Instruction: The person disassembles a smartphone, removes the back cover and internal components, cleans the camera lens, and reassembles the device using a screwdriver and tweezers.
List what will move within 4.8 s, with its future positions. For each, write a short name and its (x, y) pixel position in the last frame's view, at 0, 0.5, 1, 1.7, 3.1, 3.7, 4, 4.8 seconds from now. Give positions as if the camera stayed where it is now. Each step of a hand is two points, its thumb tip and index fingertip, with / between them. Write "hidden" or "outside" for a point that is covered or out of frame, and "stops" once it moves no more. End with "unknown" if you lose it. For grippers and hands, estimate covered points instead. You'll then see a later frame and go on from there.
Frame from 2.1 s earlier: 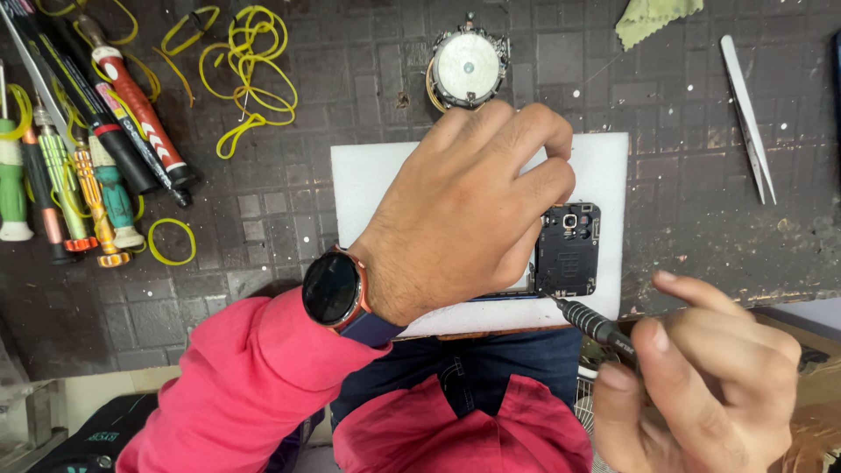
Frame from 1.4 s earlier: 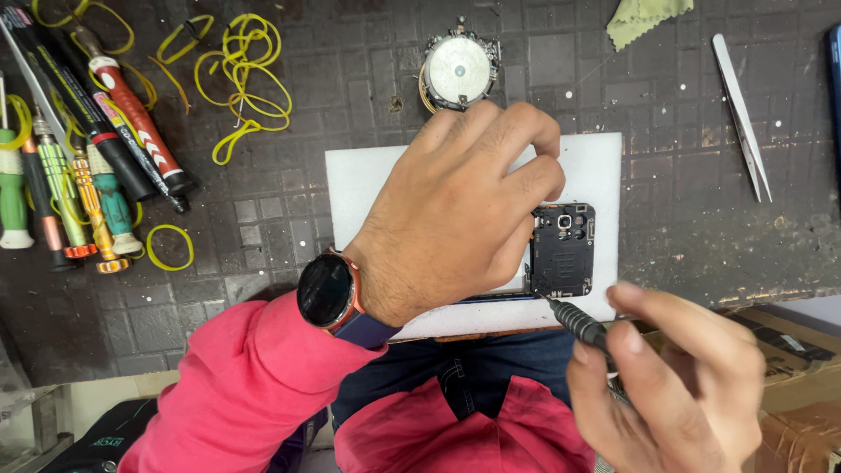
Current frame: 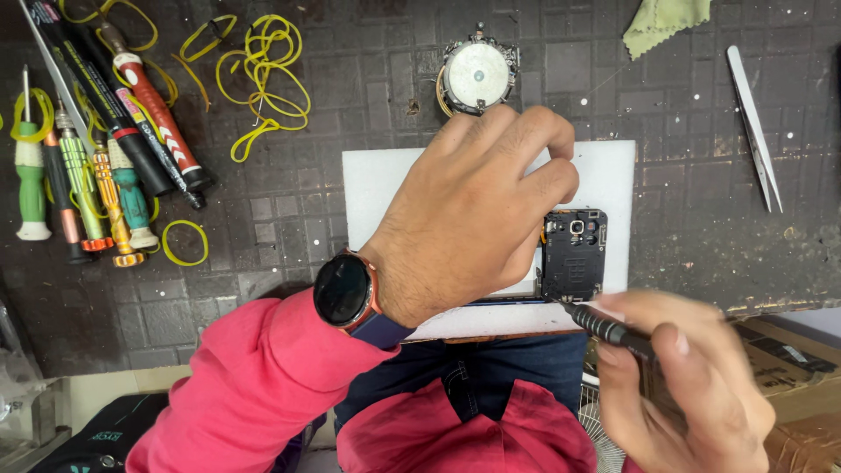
dark grey precision screwdriver: (614, 331) (615, 334) (617, 344) (824, 88) (687, 156) (685, 157) (725, 163) (711, 185)
left hand: (540, 201)/(547, 196) (535, 203)/(551, 198) (540, 205)/(556, 192) (539, 210)/(555, 195) (574, 213)/(567, 193) (573, 219)/(570, 191) (550, 214)/(571, 184) (548, 217)/(575, 182)
right hand: (593, 330)/(665, 319) (575, 333)/(655, 323) (567, 330)/(676, 344) (766, 116)/outside (642, 163)/(754, 96) (641, 162)/(753, 99) (687, 160)/(783, 112) (673, 174)/(766, 128)

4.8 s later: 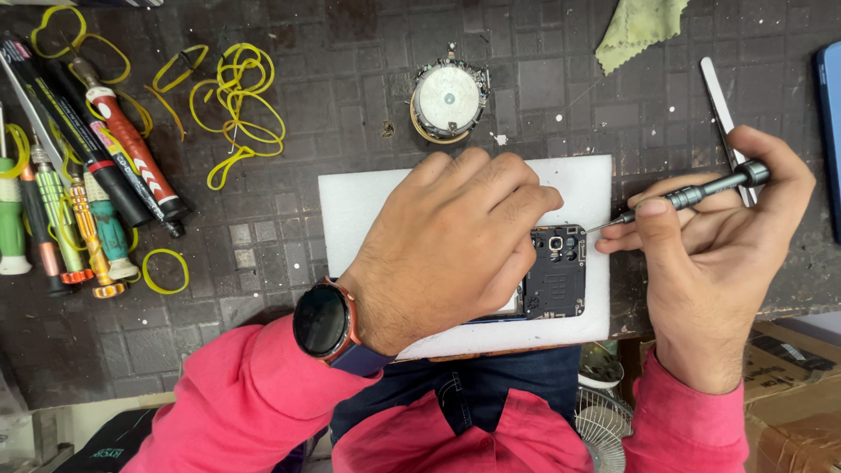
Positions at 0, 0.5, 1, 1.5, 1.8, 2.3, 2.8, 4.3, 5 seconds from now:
dark grey precision screwdriver: (683, 198) (703, 221) (639, 259) (665, 243) (663, 246) (665, 244) (656, 237) (655, 239) (678, 248)
left hand: (523, 235)/(548, 200) (522, 238)/(546, 202) (516, 238)/(544, 200) (515, 242)/(543, 204) (514, 241)/(542, 203) (513, 242)/(541, 203) (512, 241)/(541, 203) (503, 246)/(550, 227) (509, 252)/(550, 231)
right hand: (646, 188)/(734, 141) (651, 216)/(776, 181) (611, 260)/(682, 250) (641, 256)/(732, 220) (634, 257)/(732, 195) (639, 258)/(730, 199) (627, 260)/(717, 196) (624, 248)/(709, 201) (630, 244)/(756, 211)

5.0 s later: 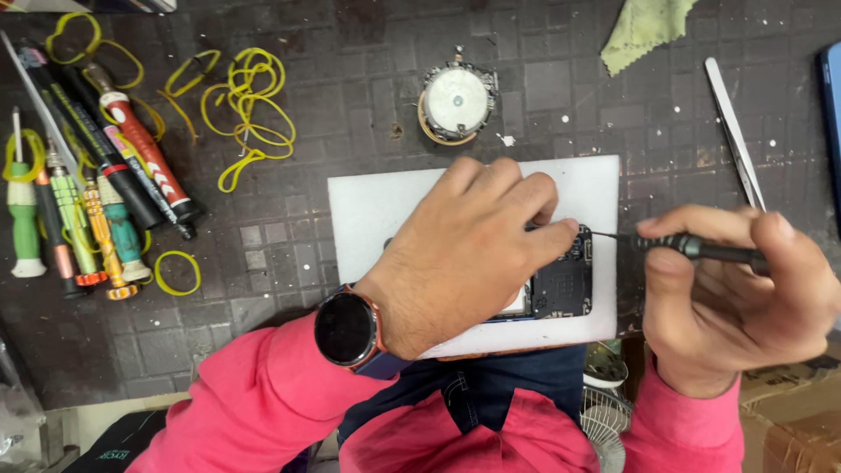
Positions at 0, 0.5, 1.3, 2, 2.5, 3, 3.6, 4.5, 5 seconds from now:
dark grey precision screwdriver: (691, 246) (674, 252) (671, 246) (771, 87) (728, 74) (681, 131) (645, 155) (665, 154) (663, 155)
left hand: (519, 250)/(561, 229) (525, 239)/(553, 216) (527, 240)/(555, 214) (523, 239)/(550, 214) (522, 237)/(552, 211) (555, 237)/(572, 189) (563, 241)/(547, 234) (556, 231)/(552, 217) (552, 229)/(554, 214)
right hand: (641, 241)/(771, 208) (633, 253)/(736, 232) (654, 249)/(736, 212) (786, 114)/(769, 82) (712, 77)/(745, 67) (686, 121)/(729, 63) (640, 141)/(680, 83) (651, 174)/(714, 99) (645, 171)/(717, 101)

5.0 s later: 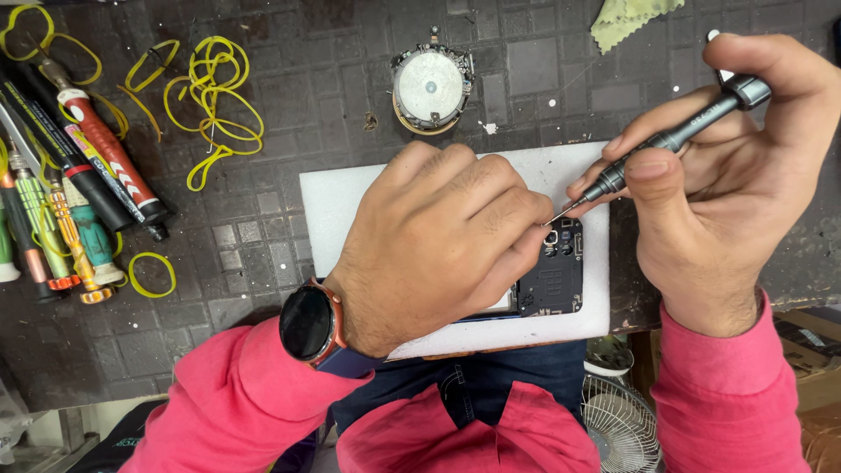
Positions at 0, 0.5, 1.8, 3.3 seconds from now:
dark grey precision screwdriver: (660, 146) (653, 187) (634, 193) (574, 255)
left hand: (537, 229)/(538, 214) (490, 209)/(529, 199) (489, 216)/(513, 215) (484, 219)/(505, 214)
right hand: (639, 164)/(721, 84) (635, 166)/(700, 106) (590, 199)/(706, 140) (605, 284)/(612, 253)

